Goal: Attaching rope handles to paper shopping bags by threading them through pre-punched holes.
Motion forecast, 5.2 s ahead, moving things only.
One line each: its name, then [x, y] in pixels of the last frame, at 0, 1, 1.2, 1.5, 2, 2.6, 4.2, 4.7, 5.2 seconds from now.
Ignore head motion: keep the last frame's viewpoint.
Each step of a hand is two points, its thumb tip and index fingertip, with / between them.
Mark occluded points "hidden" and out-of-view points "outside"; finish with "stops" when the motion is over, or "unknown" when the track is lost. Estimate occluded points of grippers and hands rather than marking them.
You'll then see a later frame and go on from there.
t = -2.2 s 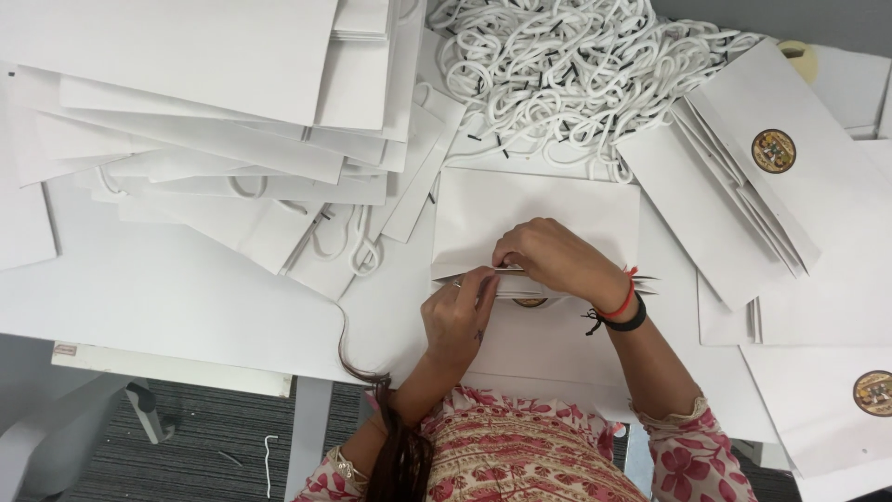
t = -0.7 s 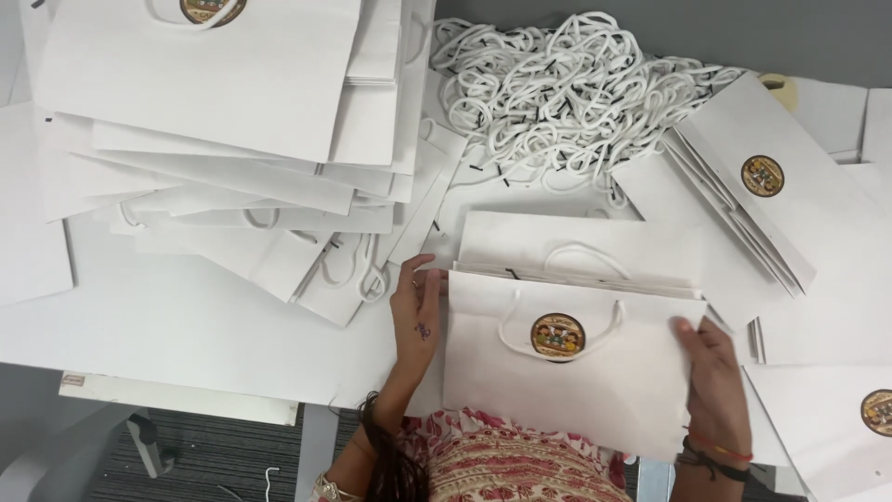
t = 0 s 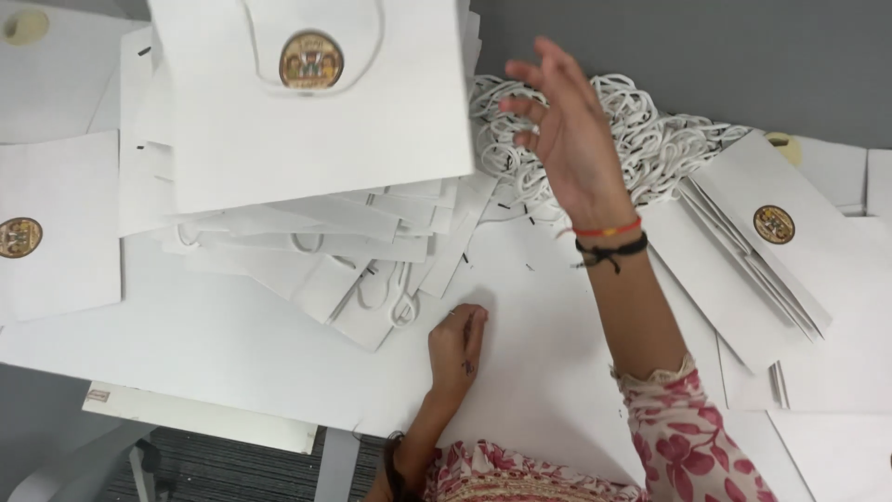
white paper bag with round logo: [753, 251] [765, 264] [789, 279] [631, 324] [578, 305] [592, 325] [588, 302] [578, 306] [577, 307]
white rope handle with black tips: hidden hidden hidden hidden hidden hidden [831, 407] [663, 367] [669, 370]
left hand: [479, 307]/[482, 312] [524, 324]/[521, 326] [528, 324]/[526, 326] [472, 269]/[497, 273] [524, 357]/[497, 305] [595, 370]/[602, 339] [585, 282]/[614, 255] [594, 269]/[609, 270] [597, 270]/[605, 274]
right hand: [554, 64]/[535, 46] [776, 276]/[777, 263] [849, 325]/[857, 307] [744, 350]/[706, 329] [621, 291]/[628, 236] [574, 318]/[542, 281] outside [614, 290]/[619, 278] [616, 295]/[618, 288]

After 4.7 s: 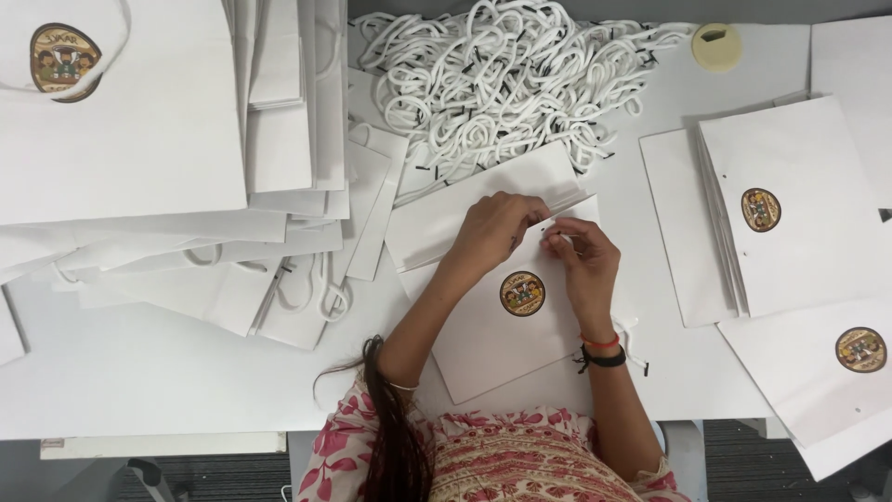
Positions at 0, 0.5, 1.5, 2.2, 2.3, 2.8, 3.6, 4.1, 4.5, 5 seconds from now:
white rope handle with black tips: [613, 307] [617, 310] [568, 237] [506, 255] [506, 255] [513, 261] [502, 247] [507, 251] [503, 258] [495, 266]
left hand: [526, 220]/[542, 218] [531, 220]/[540, 223] [488, 266]/[477, 248] [472, 251]/[461, 242] [471, 251]/[460, 242] [469, 254]/[462, 241] [458, 246]/[467, 247] [466, 248]/[473, 250] [474, 253]/[485, 250] [461, 232]/[467, 233]
right hand: [553, 238]/[555, 224] [554, 243]/[554, 236] [573, 237]/[565, 227] [548, 266]/[563, 218] [552, 274]/[563, 234] [543, 271]/[545, 257] [480, 266]/[486, 262] [479, 265]/[492, 253] [481, 268]/[496, 265] [479, 280]/[489, 270]

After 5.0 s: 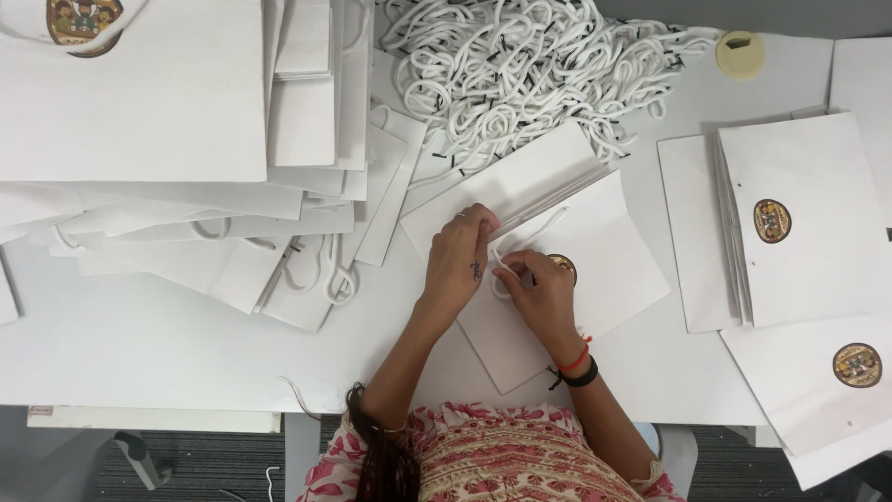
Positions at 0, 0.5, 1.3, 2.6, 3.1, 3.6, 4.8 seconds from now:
white rope handle with black tips: [513, 258] [507, 306] stops
white rope handle with black tips: hidden hidden [657, 138] [624, 195] [608, 218] [604, 218] [668, 223]
left hand: [482, 222]/[488, 223] [505, 253]/[525, 223] [536, 278]/[555, 256] [538, 279]/[564, 271] [570, 293]/[562, 276] [569, 292]/[563, 278] [540, 283]/[534, 283]
right hand: [496, 271]/[506, 262] [529, 282]/[530, 272] [688, 141]/[687, 146] [602, 234]/[597, 225] [588, 280]/[581, 272] [580, 284]/[573, 275] [698, 175]/[668, 165]

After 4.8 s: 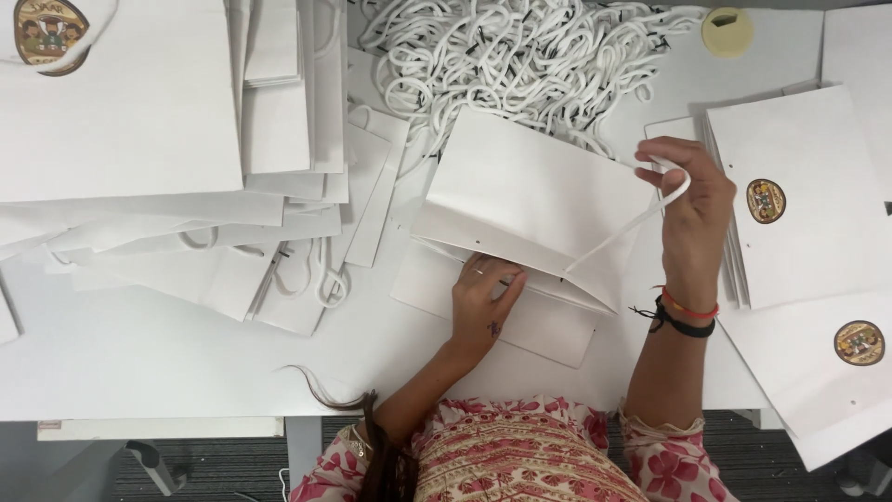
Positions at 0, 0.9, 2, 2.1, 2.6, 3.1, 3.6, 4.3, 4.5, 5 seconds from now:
white paper bag with round logo: [519, 234] [520, 238] [524, 236] [524, 237] [524, 237] [518, 258] [610, 267] [145, 103] stops
white rope handle with black tips: [497, 301] [497, 301] [497, 301] [497, 301] [497, 301] [481, 273] [566, 286] [106, 62] stops
white rope handle with black tips: [648, 209] [559, 216] [499, 228] [492, 232] [517, 231] hidden hidden hidden hidden hidden
left hand: [528, 276]/[521, 276] [483, 255]/[479, 250] [474, 247]/[473, 246] [473, 250]/[474, 251] [480, 259]/[480, 273] [436, 248]/[410, 216] [416, 244]/[424, 235] [435, 244]/[437, 239] [445, 240]/[446, 236] [469, 248]/[471, 241]
right hand: [673, 159]/[646, 150] [579, 221]/[580, 213] [477, 242]/[474, 238] [483, 243]/[476, 233] [589, 225]/[587, 210] [630, 262]/[615, 270] [719, 259]/[723, 240] [433, 121]/[440, 65] [540, 165]/[554, 128] [692, 229]/[729, 199]

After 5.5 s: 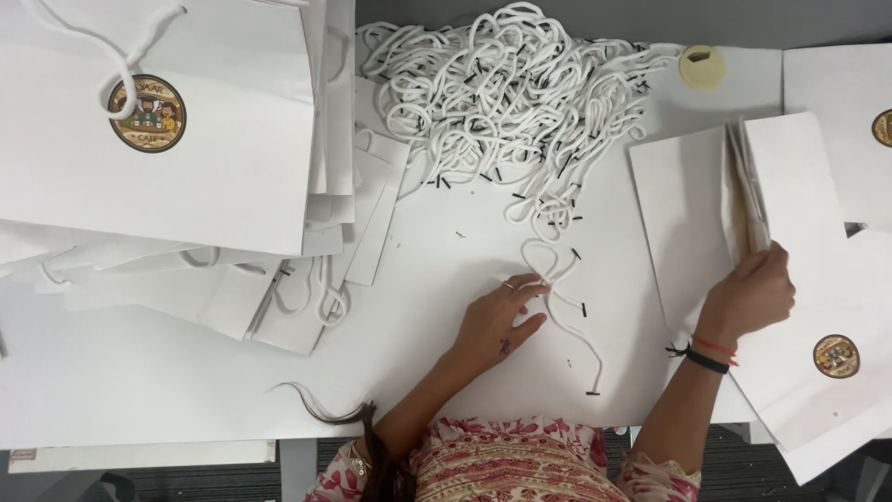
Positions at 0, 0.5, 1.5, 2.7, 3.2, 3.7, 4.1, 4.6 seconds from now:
white paper bag with round logo: [739, 223] [544, 275] [499, 294] [511, 292] [510, 294] [511, 294] [517, 293] [532, 263]
white rope handle with black tips: hidden hidden [624, 225] [605, 240] [580, 240] [570, 235] [565, 251] [555, 265]
white rope handle with black tips: [551, 300] hidden hidden [633, 281] stops
left hand: [540, 318]/[542, 290] [504, 307]/[486, 230] [416, 278]/[391, 236] [482, 257]/[486, 250] [482, 253]/[486, 240] [472, 248]/[475, 256] [485, 313]/[501, 255] [519, 318]/[518, 278]
right hand: [768, 259]/[766, 252] [618, 303]/[612, 276] [632, 237]/[634, 236] [555, 249]/[552, 241] [503, 250]/[502, 246] [601, 230]/[601, 228] [585, 248]/[569, 274] [534, 297]/[528, 292]

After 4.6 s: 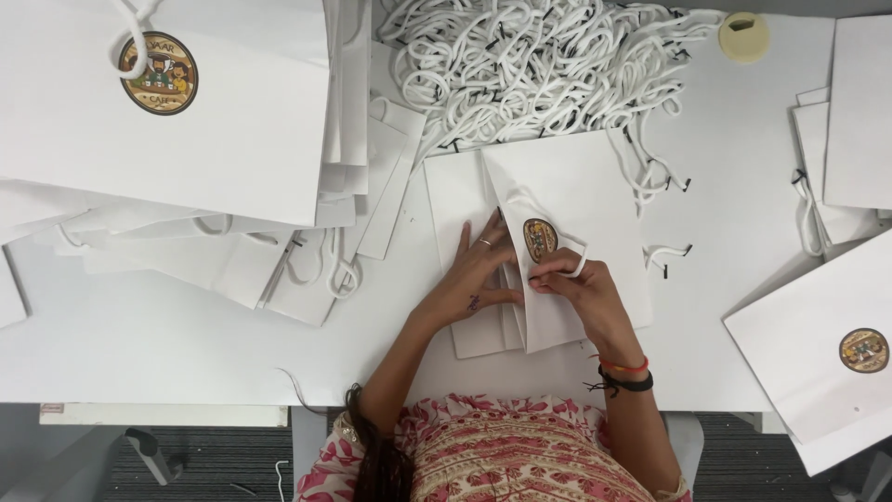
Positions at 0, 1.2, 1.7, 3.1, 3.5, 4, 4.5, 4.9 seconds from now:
white paper bag with round logo: [539, 244] [538, 242] [539, 240] [537, 247] [537, 280] [615, 230] [583, 276] [535, 258]
white rope handle with black tips: [564, 248] [562, 250] [558, 249] [564, 244] [562, 228] [554, 171] [552, 214] [485, 213]
white rope handle with black tips: [658, 255] [658, 255] [658, 255] [658, 255] hidden hidden hidden [743, 237]
left hand: [526, 302]/[525, 261] [525, 296]/[532, 269] [524, 295]/[534, 266] [488, 293]/[525, 276] [563, 274]/[560, 259] [565, 222]/[562, 221] [564, 253]/[605, 218] [562, 232]/[572, 204]
right hand: [542, 280]/[536, 275] [538, 290]/[534, 281] [540, 286]/[536, 277] [597, 255]/[617, 233] [681, 231]/[671, 207] [681, 252]/[683, 238] [705, 238]/[707, 240] [736, 238]/[735, 230]

